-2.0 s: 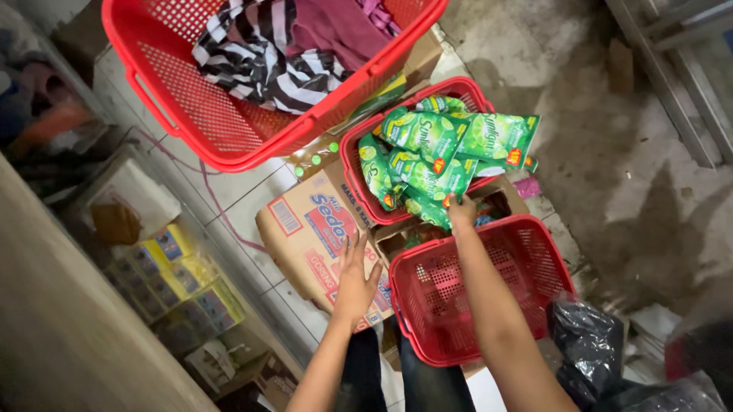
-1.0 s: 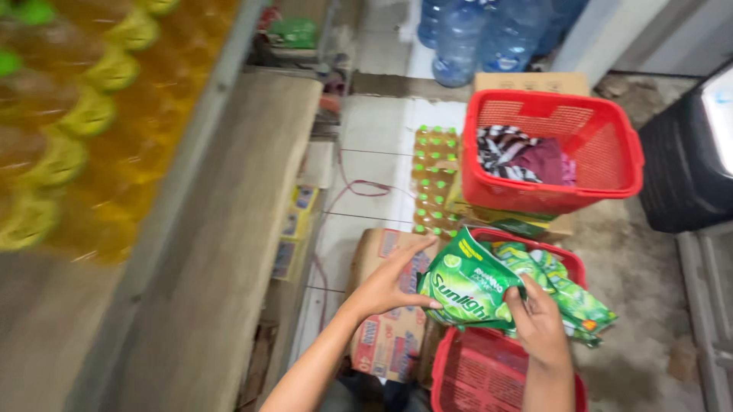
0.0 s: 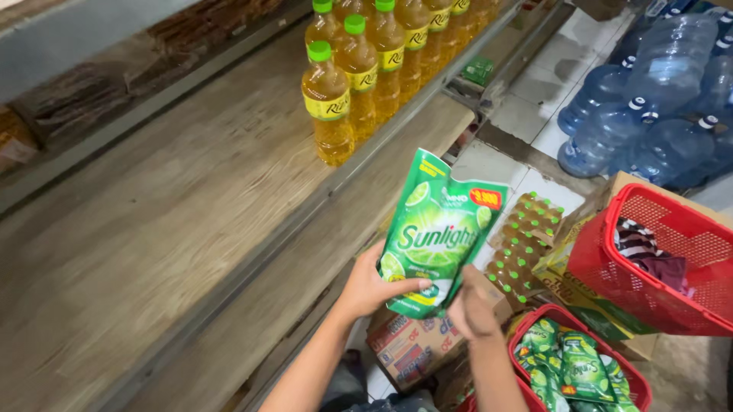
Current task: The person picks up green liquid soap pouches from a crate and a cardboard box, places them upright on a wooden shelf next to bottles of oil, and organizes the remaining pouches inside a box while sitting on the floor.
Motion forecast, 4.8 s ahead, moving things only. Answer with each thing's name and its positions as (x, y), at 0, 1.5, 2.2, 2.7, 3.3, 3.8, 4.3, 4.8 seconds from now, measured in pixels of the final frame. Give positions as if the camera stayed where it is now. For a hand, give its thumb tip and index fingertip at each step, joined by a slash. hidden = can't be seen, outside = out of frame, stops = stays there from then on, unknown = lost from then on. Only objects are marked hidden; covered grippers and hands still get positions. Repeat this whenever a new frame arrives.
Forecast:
green Sunlight soap pouch: (439, 236) (384, 228) (350, 307) (326, 350) (307, 375) (306, 382) (292, 400) (242, 385)
left hand: (425, 286)/(416, 248) (344, 238)/(361, 235) (300, 330)/(316, 305) (292, 387)/(309, 367) (272, 409)/(288, 384) outside/(281, 395) outside/(254, 408) outside
right hand: (465, 265)/(440, 247) (367, 288)/(385, 254) (383, 324)/(372, 315) (370, 355)/(357, 337) (370, 350)/(342, 351) (352, 356)/(340, 356) (349, 348)/(329, 343) (287, 352)/(280, 332)

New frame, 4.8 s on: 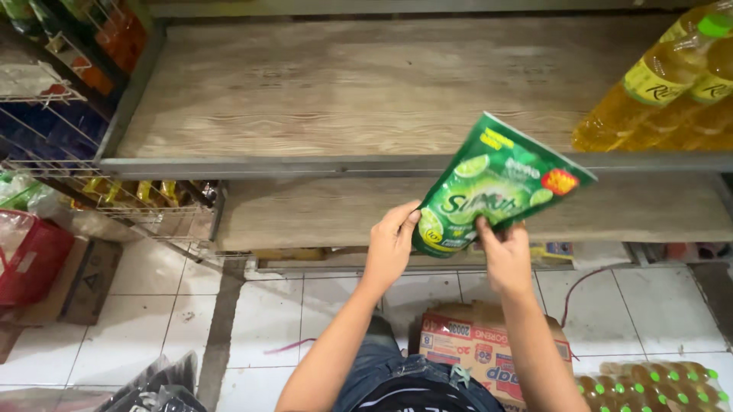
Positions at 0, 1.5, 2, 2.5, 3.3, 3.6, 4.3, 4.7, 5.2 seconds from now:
green Sunlight soap pouch: (490, 191) (392, 57) (392, 51) (405, 54) stops
green Sunlight soap pouch: hidden hidden hidden hidden outside outside outside (580, 365) (492, 214)
left hand: (414, 212)/(417, 204) (383, 98)/(366, 78) (388, 100)/(365, 73) (501, 197)/(501, 154) outside outside outside/(583, 409) (546, 387)/(589, 355) (464, 214)/(478, 202)
right hand: (480, 218)/(486, 201) (399, 100)/(420, 73) (399, 98)/(415, 78) (496, 179)/(521, 167) outside outside outside (578, 383)/(586, 367) (514, 212)/(568, 178)

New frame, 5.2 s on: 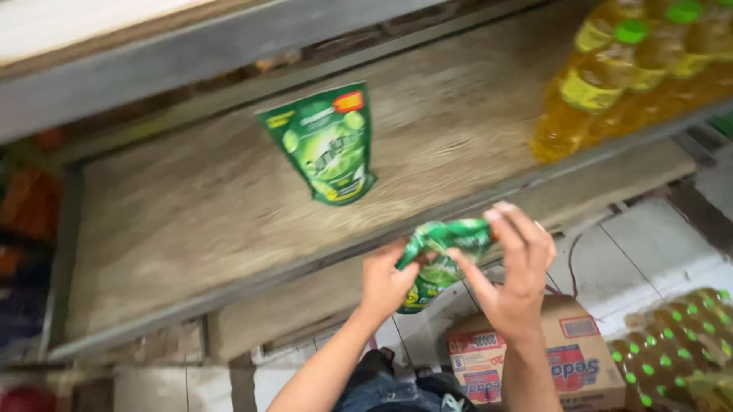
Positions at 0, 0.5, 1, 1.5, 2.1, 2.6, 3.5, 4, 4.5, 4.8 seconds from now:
green Sunlight soap pouch: (441, 259) (407, 269) (403, 281) (397, 277) (357, 162) (339, 173) (338, 166) (332, 164) stops
left hand: (419, 260)/(427, 246) (367, 265)/(368, 258) (348, 276)/(359, 281) (356, 274)/(359, 274) (331, 213)/(300, 187) (330, 214)/(283, 191) (334, 217)/(294, 192) stops
right hand: (457, 256)/(489, 218) (409, 278)/(407, 257) (409, 297)/(406, 273) (391, 329)/(389, 284) (356, 198)/(360, 164) (345, 222)/(363, 171) (339, 218)/(357, 175) (345, 213)/(364, 159) stops

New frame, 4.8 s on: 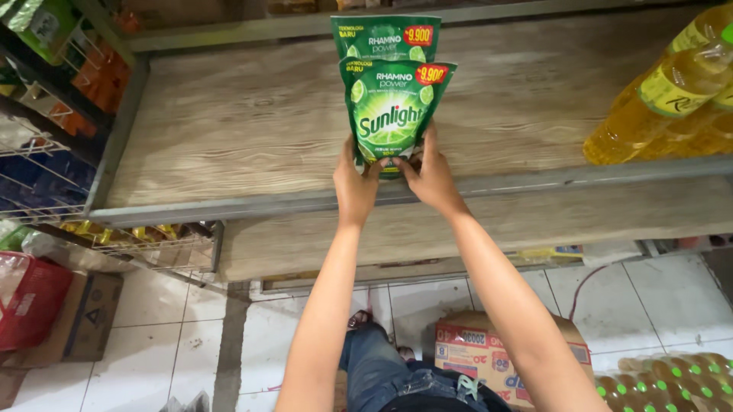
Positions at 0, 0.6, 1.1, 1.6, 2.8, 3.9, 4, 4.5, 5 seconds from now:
green Sunlight soap pouch: (391, 117) (351, 129) stops
green Sunlight soap pouch: hidden hidden outside outside outside (505, 290) (485, 265) (467, 193) (436, 177)
left hand: (386, 156)/(355, 128) (574, 267)/(585, 219) outside outside outside/(642, 408) (482, 301)/(475, 272) (457, 282)/(447, 256) (383, 224)/(379, 181) (408, 207)/(398, 179)
right hand: (396, 160)/(430, 112) (572, 270)/(638, 269) outside outside outside (554, 279)/(590, 266) (515, 278)/(595, 256) (434, 224)/(466, 200) (424, 209)/(464, 178)

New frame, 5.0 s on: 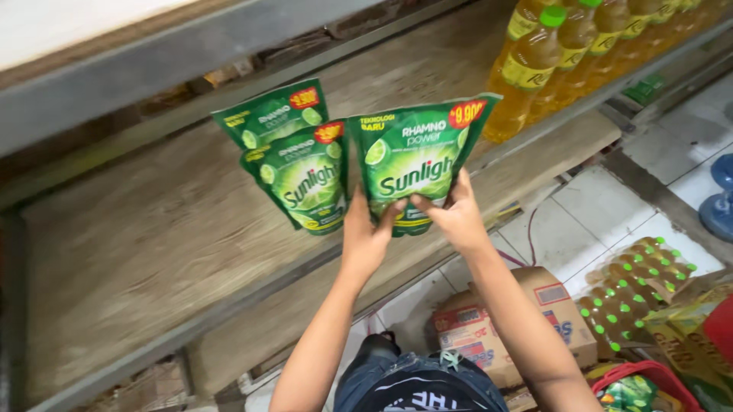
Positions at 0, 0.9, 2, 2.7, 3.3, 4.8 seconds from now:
green Sunlight soap pouch: (417, 166) (408, 120) (369, 99) (334, 130) stops
left hand: (403, 202)/(381, 183) (391, 131)/(388, 132) (397, 173)/(376, 140) (514, 209)/(505, 165) outside/(681, 393) outside/(685, 390)
right hand: (412, 199)/(432, 159) (407, 143)/(412, 113) (375, 134)/(414, 84) (514, 208)/(545, 187) outside outside

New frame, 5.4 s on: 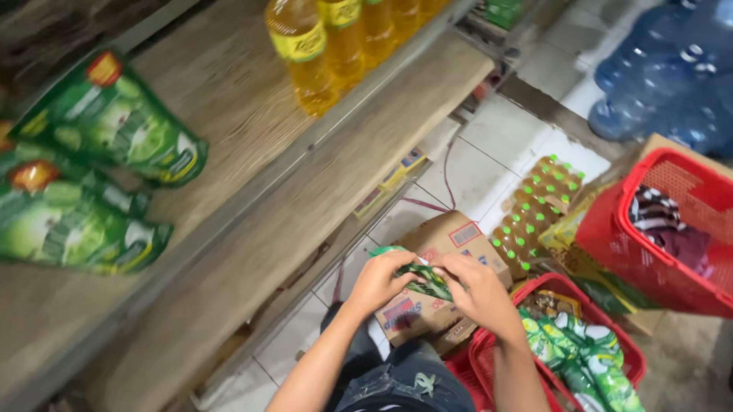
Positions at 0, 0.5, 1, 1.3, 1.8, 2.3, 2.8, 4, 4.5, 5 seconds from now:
green Sunlight soap pouch: (417, 276) (411, 294) (397, 286) (349, 294) (276, 364) outside outside outside (142, 362) (163, 218)
left hand: (417, 278)/(418, 263) (409, 292)/(406, 273) (394, 287)/(389, 272) (337, 301)/(338, 289) (255, 390)/(248, 377) outside outside outside (150, 400)/(136, 381) (102, 295)/(102, 277)
right hand: (444, 275)/(435, 265) (420, 278)/(410, 272) (399, 269)/(388, 263) (339, 274)/(338, 259) (285, 338)/(274, 322) (247, 404)/(238, 389) outside outside (135, 354)/(132, 337) (181, 279)/(183, 212)

